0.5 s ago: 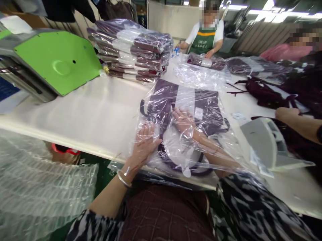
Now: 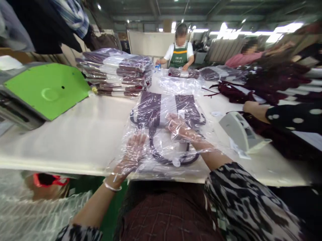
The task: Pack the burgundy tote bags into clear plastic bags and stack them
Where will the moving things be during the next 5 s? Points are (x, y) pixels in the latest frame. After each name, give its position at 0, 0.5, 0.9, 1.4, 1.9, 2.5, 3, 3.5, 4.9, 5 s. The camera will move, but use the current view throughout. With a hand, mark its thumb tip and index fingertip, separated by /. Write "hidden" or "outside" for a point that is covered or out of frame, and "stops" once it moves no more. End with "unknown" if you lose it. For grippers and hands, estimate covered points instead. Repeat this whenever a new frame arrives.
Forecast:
clear plastic bag: (169, 135) (171, 139) (168, 142) (167, 139) (167, 140) (165, 140) (166, 142) (162, 140) (168, 134) (168, 134)
left hand: (146, 147)/(144, 135) (131, 163)/(126, 150) (128, 180)/(120, 165) (103, 164)/(101, 155) (180, 175)/(180, 159) (168, 168)/(176, 162) (166, 192)/(169, 165) (113, 152)/(109, 145) (160, 122)/(160, 122) (156, 124)/(158, 121)
right hand: (169, 127)/(168, 117) (206, 153)/(204, 145) (188, 167)/(180, 158) (205, 164)/(203, 153) (190, 157)/(186, 151) (189, 151)/(182, 147) unknown

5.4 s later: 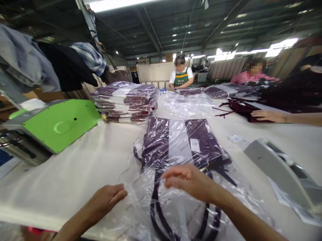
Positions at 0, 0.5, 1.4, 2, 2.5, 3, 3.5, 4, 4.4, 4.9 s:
clear plastic bag: (181, 181) (176, 166) (177, 171) stops
white barcode label strip: (280, 194) (280, 194) (280, 194) (280, 194) (278, 192) (277, 188) (290, 187) (204, 193) (204, 198) (199, 201)
left hand: (128, 189)/(120, 201) (141, 149)/(139, 150) unknown
right hand: (165, 184)/(161, 182) (174, 151)/(176, 142) (185, 160)/(181, 146) outside (299, 208)/(295, 207) (310, 210)/(300, 210) (315, 206)/(316, 211) (240, 234)/(226, 220) (209, 198)/(218, 199) (203, 199)/(204, 194)

